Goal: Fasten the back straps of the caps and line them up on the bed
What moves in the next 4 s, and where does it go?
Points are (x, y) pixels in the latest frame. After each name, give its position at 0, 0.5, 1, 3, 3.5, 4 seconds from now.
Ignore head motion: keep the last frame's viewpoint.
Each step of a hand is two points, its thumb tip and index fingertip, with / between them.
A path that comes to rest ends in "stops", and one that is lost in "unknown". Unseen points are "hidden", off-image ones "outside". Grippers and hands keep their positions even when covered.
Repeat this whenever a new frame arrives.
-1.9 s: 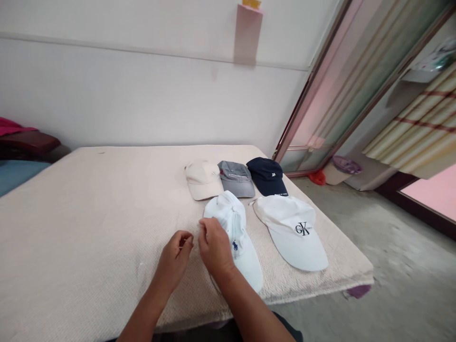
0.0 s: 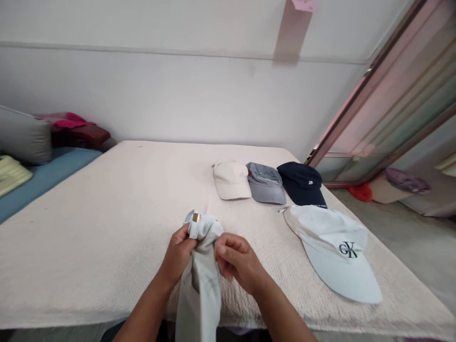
white cap with small blue logo: (200, 271) (212, 284) (218, 285) (177, 282) (168, 281) (166, 282)
left hand: (200, 239)/(205, 235) (218, 233)/(225, 243) (226, 240)/(231, 229) unknown
right hand: (219, 242)/(221, 254) (225, 246)/(219, 229) (235, 235)/(234, 242) (226, 229)/(215, 237) (194, 234)/(178, 240) unknown

